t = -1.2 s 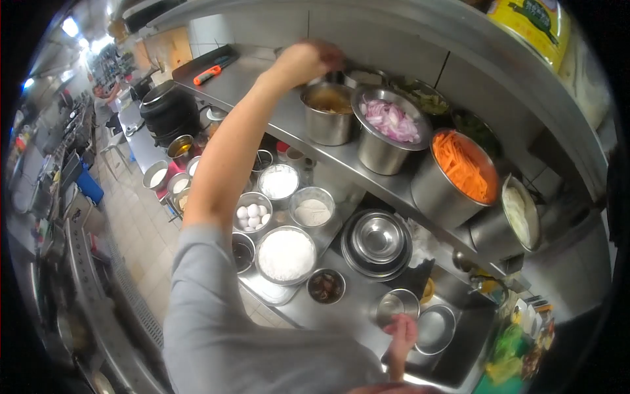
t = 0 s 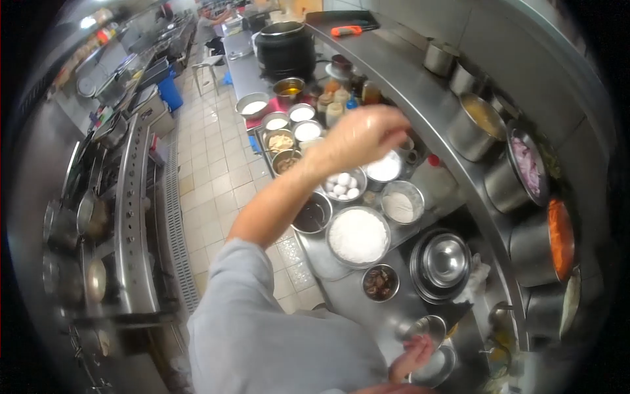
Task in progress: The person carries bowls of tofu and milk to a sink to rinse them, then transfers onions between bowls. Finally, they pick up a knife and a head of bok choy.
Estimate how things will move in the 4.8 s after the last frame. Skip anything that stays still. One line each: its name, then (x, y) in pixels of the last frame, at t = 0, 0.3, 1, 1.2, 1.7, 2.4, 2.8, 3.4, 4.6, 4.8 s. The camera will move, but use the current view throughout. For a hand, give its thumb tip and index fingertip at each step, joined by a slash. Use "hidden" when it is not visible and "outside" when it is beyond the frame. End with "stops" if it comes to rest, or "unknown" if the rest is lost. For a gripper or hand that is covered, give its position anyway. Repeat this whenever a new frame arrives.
left hand: (403, 140)/(407, 125) (373, 283)/(392, 269) outside outside outside outside outside outside unknown
right hand: (424, 340)/(425, 334) (411, 341)/(412, 335) outside outside outside outside outside outside unknown

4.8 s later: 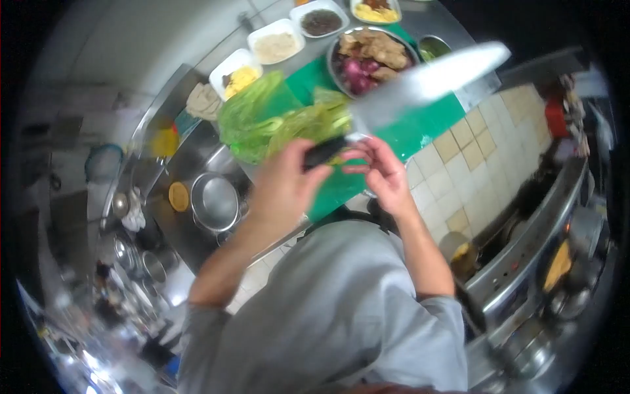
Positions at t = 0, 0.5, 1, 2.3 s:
large black-handled knife: (406, 97) (459, 131) (418, 154) (408, 126)
bok choy in yellow plastic bag: (310, 126) (312, 140) (305, 158) (444, 185)
left hand: (323, 168)/(307, 145) (343, 126)/(329, 103) (313, 178)/(299, 154) (349, 163)/(349, 156)
right hand: (367, 171)/(362, 134) (460, 189)/(455, 174) (452, 182)/(450, 165) (450, 169)/(446, 156)

